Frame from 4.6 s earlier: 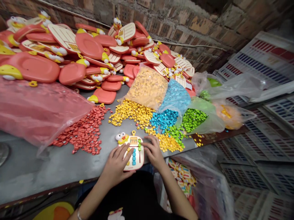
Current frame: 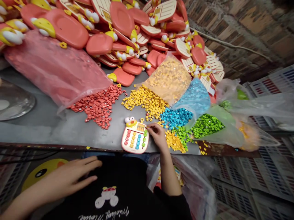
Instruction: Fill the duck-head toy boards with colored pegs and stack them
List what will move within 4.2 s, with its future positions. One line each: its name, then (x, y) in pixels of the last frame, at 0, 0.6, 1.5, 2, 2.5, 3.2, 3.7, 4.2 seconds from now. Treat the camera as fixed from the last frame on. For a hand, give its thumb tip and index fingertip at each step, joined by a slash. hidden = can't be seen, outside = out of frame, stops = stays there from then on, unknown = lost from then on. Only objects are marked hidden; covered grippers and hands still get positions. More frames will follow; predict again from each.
duck-head toy board with four colors of pegs: (136, 138) (138, 139) (137, 138) (137, 138) (137, 138) (137, 138) (138, 138) (143, 145)
left hand: (101, 172)/(109, 165) (134, 149)/(136, 139) (135, 150)/(136, 137) (135, 149)/(136, 137) (135, 149)/(136, 137) (136, 149)/(137, 136) (131, 147)/(134, 146) (132, 150)/(140, 150)
right hand: (148, 128)/(147, 128) (150, 133)/(147, 133) (147, 127)/(145, 128) (147, 127)/(146, 128) (145, 126)/(146, 128) (146, 129)/(145, 126) (148, 131)/(147, 126) (154, 149)/(154, 139)

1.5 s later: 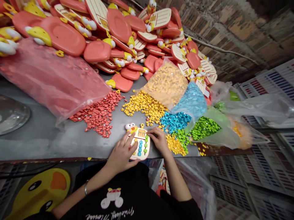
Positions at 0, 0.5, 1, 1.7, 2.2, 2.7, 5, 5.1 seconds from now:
duck-head toy board with four colors of pegs: (139, 145) (139, 145) (139, 144) (139, 144) (140, 146) (146, 152) hidden hidden
left hand: (138, 157)/(137, 144) (138, 157)/(138, 144) (138, 157)/(138, 144) (138, 156)/(139, 143) (134, 154)/(138, 155) (134, 158)/(144, 159) (113, 147)/(118, 140) (113, 147)/(117, 140)
right hand: (148, 133)/(147, 134) (149, 133)/(147, 133) (147, 132)/(147, 134) (147, 135)/(146, 132) (151, 138)/(149, 133) (157, 156)/(157, 146) unknown

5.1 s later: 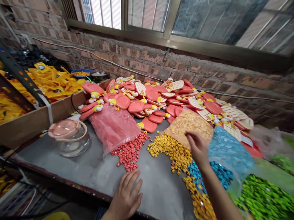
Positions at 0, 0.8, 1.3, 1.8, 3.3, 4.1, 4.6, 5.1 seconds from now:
cream and coral duck-head toy board: (159, 114) (157, 117) (162, 133) (159, 191) (160, 196) (160, 189) stops
small red peg: hidden hidden hidden hidden (169, 170) (166, 179) (147, 197) (147, 197)
left hand: (139, 189)/(144, 181) (137, 187)/(140, 180) (136, 187)/(139, 178) (136, 188)/(140, 178) (151, 213)/(156, 182) (154, 203)/(152, 173) stops
right hand: (188, 137)/(185, 133) (159, 122)/(156, 117) (173, 136)/(167, 128) (146, 165)/(142, 167) (171, 172)/(172, 173) (167, 179)/(165, 181) (156, 189)/(155, 186) (173, 164)/(169, 163)

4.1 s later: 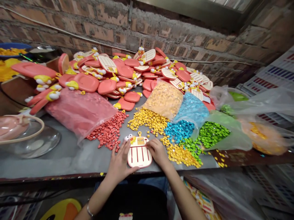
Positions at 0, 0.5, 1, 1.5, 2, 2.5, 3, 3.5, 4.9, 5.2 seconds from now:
small red peg: (146, 145) (132, 162) stops
small red peg: hidden hidden (151, 131) (147, 138) (140, 146) (131, 153) (132, 158) stops
small red peg: hidden hidden hidden hidden hidden hidden hidden (126, 115) (145, 138) (145, 139)
right hand: (146, 144)/(145, 146) (137, 154)/(136, 152) (151, 132)/(148, 132) (146, 140)/(143, 140) (140, 148)/(137, 149) (130, 155)/(127, 154) (128, 117)/(125, 115) (126, 118)/(126, 118) (149, 146)/(143, 139) (149, 147)/(143, 140)

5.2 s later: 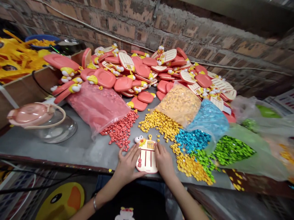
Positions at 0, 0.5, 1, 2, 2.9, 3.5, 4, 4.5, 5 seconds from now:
small red peg: (156, 143) (147, 150) (141, 156) stops
small red peg: hidden hidden hidden (157, 143) (158, 143) (157, 146) (153, 148) (143, 151) (143, 153)
left hand: (147, 170)/(142, 149) (146, 170)/(143, 149) (147, 169)/(143, 150) (147, 167)/(144, 153) (147, 167)/(143, 154) (148, 167)/(143, 158) (145, 167)/(142, 158) (145, 168)/(144, 149) (145, 168)/(145, 152)
right hand: (158, 152)/(153, 144) (149, 151)/(146, 153) (143, 144)/(141, 147) (159, 144)/(157, 145) (159, 144)/(158, 147) (159, 147)/(158, 151) (155, 149)/(153, 146) (147, 155)/(145, 150) (179, 141)/(176, 140)

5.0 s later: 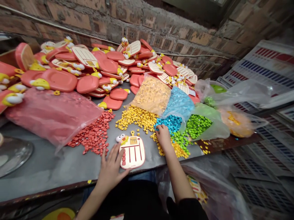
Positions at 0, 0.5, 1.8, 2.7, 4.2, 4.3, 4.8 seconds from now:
small yellow peg: hidden (152, 129) (129, 147) (130, 162) stops
small yellow peg: hidden hidden hidden (139, 140) (130, 159) stops
small yellow peg: hidden hidden hidden hidden (138, 146) (133, 147) (130, 155)
left hand: (128, 165)/(125, 149) (132, 165)/(129, 149) (132, 166)/(128, 146) (132, 166)/(131, 155) (133, 166)/(131, 156) (132, 166)/(131, 156) (132, 166)/(131, 151)
right hand: (157, 130)/(155, 129) (152, 129)/(149, 130) (131, 147)/(130, 146) (139, 141)/(137, 143) (138, 145)/(136, 148) (135, 147)/(132, 148) (145, 133)/(141, 133)

